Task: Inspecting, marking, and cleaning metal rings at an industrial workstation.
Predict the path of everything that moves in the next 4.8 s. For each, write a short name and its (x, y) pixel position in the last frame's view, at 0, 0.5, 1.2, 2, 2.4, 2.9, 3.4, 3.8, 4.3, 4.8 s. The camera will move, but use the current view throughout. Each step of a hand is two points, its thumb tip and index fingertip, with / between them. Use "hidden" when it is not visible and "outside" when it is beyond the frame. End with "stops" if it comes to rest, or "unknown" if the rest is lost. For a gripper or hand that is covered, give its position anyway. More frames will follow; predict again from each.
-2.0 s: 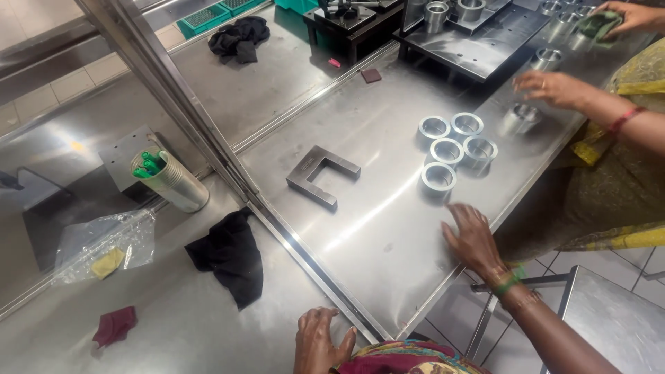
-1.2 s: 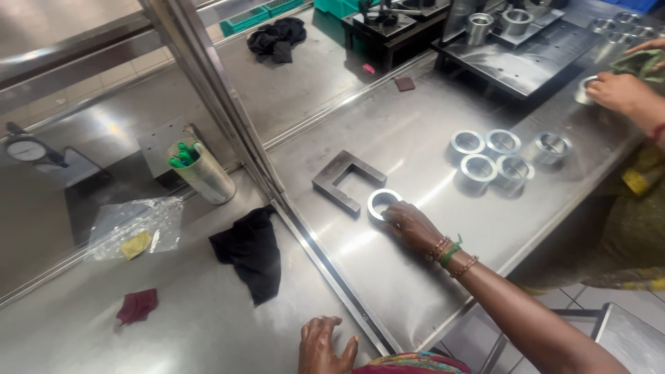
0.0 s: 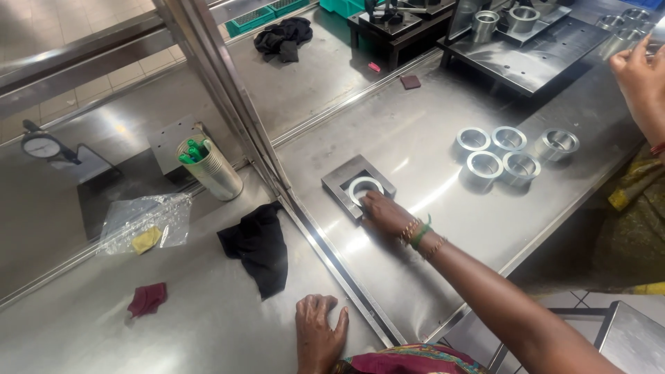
U-shaped metal gauge: (349, 177) (377, 211) (386, 210) (332, 235) (281, 306) (250, 233) (256, 230) (256, 225) (248, 228) (248, 227)
shiny metal ring: (366, 191) (388, 232) (454, 267) stops
shiny metal ring: (483, 166) (483, 166) (483, 166) (483, 166) (483, 166) (483, 166) (446, 190) (431, 197) (289, 268) (270, 245)
left hand: (343, 309)/(334, 303) (363, 243)/(342, 231) (375, 231)/(361, 233) (325, 269)/(325, 289) (284, 339)/(278, 360) (244, 256)/(237, 265) (252, 253)/(240, 264) (249, 250)/(238, 260) (243, 268)/(246, 282) (252, 261)/(252, 264)
right hand: (363, 220)/(364, 208) (379, 262)/(385, 250) (438, 292)/(445, 280) (361, 240)/(376, 240) (317, 308)/(329, 306) (271, 235)/(285, 231) (420, 203)/(430, 184) (416, 214)/(421, 207) (293, 287)/(300, 286) (275, 267)/(273, 263)

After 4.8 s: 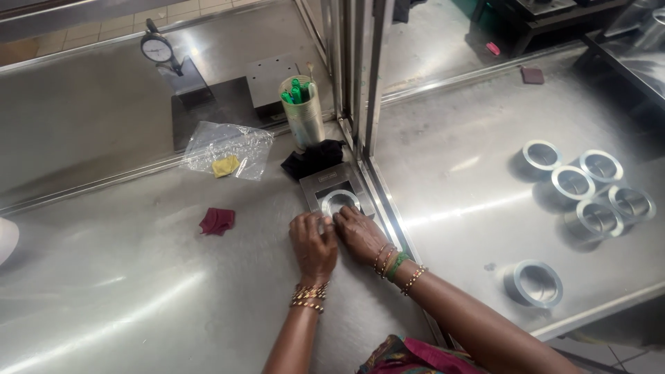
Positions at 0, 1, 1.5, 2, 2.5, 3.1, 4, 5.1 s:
shiny metal ring: (536, 284) (409, 283) (246, 298) stops
shiny metal ring: (340, 206) (311, 293) (271, 285) (241, 279) (239, 265) (236, 254) stops
shiny metal ring: (572, 184) (572, 184) (572, 184) (536, 194) (361, 239) (346, 206) (324, 263) (259, 271)
shiny metal ring: (596, 220) (596, 220) (596, 220) (596, 220) (596, 220) (596, 220) (437, 223) (337, 201)
left hand: (325, 216)/(321, 220) (342, 300)/(325, 289) unknown
right hand: (339, 228)/(337, 224) (414, 314)/(413, 297) (392, 236)/(388, 217) (511, 209)/(519, 208) (359, 261)/(365, 263) (349, 228)/(347, 224) (438, 246)/(434, 238) (333, 230)/(337, 215)

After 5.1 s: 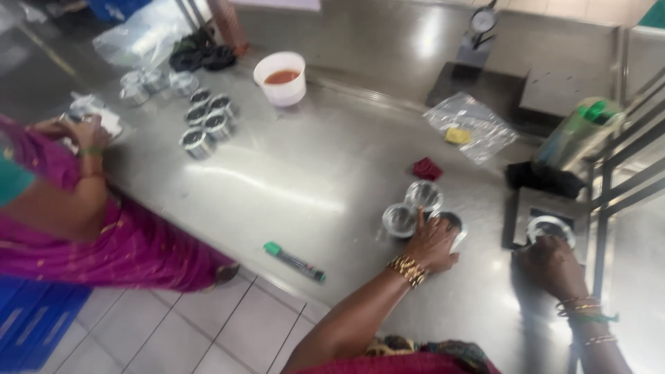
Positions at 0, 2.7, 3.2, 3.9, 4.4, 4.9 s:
black cloth: (544, 178) (438, 124) (542, 214) outside outside outside
shiny metal ring: (551, 233) (443, 275) stops
right hand: (521, 253)/(534, 245) (420, 166)/(433, 132) (575, 267)/(571, 193) outside outside outside

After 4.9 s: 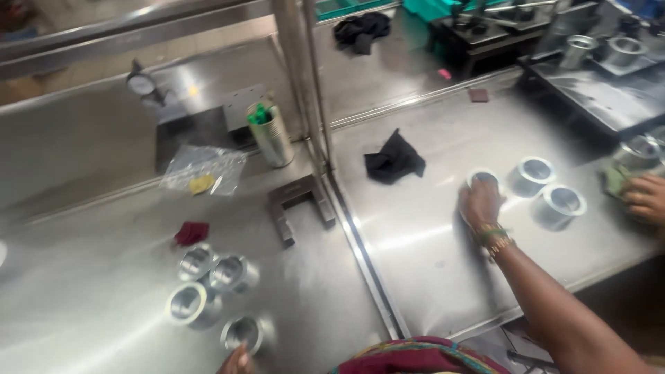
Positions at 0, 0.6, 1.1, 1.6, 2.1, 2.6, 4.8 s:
shiny metal ring: (482, 182) (305, 244) (293, 220) (316, 253) (276, 291) (236, 290) (227, 277)
shiny metal ring: (534, 173) (534, 173) (534, 173) (534, 173) (461, 202) (312, 240) hidden
shiny metal ring: (562, 205) (562, 205) (562, 205) (562, 205) (562, 205) (562, 205) (298, 224)
right hand: (462, 190)/(471, 184) (310, 266)/(315, 262) (302, 244)/(300, 237) (486, 191)/(503, 176) (447, 213)/(453, 215) (318, 265)/(321, 263) (300, 241)/(300, 243)

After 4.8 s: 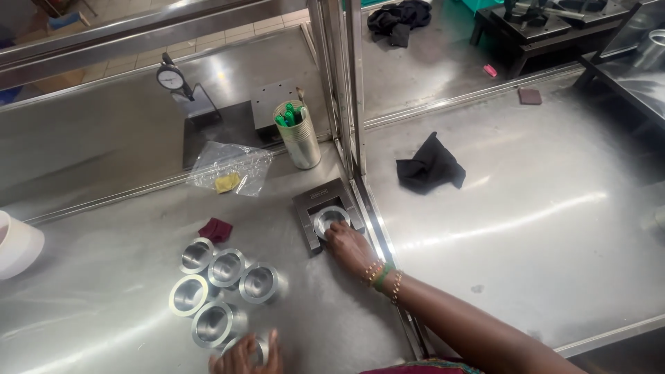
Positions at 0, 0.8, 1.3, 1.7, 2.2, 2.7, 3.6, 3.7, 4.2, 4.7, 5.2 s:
shiny metal ring: (332, 222) (338, 220) (329, 283) (279, 308) (269, 315) (271, 313) stops
shiny metal ring: hidden outside (509, 219) (350, 238) (339, 216) (342, 222) (308, 270) stops
black and green marker pen: hidden hidden hidden hidden outside outside outside outside outside (177, 334) (184, 259)
right hand: (332, 240)/(332, 241) (646, 218)/outside (507, 228)/(508, 228) (351, 260)/(354, 257) (336, 236)/(337, 231) (339, 245)/(340, 240) (304, 295)/(299, 275) (293, 302)/(289, 283) outside/(195, 364) (182, 333)/(184, 342) (180, 263)/(196, 272)

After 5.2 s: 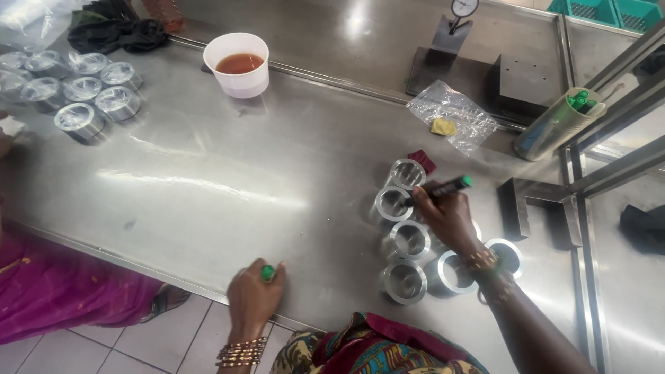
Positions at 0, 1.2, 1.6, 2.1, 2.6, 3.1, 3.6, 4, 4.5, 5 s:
black and green marker pen: (441, 191) (414, 149) (428, 149) (446, 177) (442, 207) (441, 220) (422, 269) (482, 250) (483, 247) (482, 207)
green marker cap: (268, 273) (267, 282) (265, 285) stops
left hand: (286, 268)/(276, 282) (273, 269)/(264, 290) (272, 272)/(262, 292) (273, 271)/(263, 293) (275, 270)/(264, 290) (273, 271)/(265, 291) (273, 274)/(266, 296) stops
right hand: (417, 190)/(415, 204) (401, 152)/(404, 167) (412, 154)/(412, 169) (430, 179)/(432, 193) (422, 206)/(422, 216) (418, 221)/(417, 231) (400, 266)/(402, 269) (452, 244)/(448, 252) (464, 241)/(464, 254) (465, 206)/(463, 225)

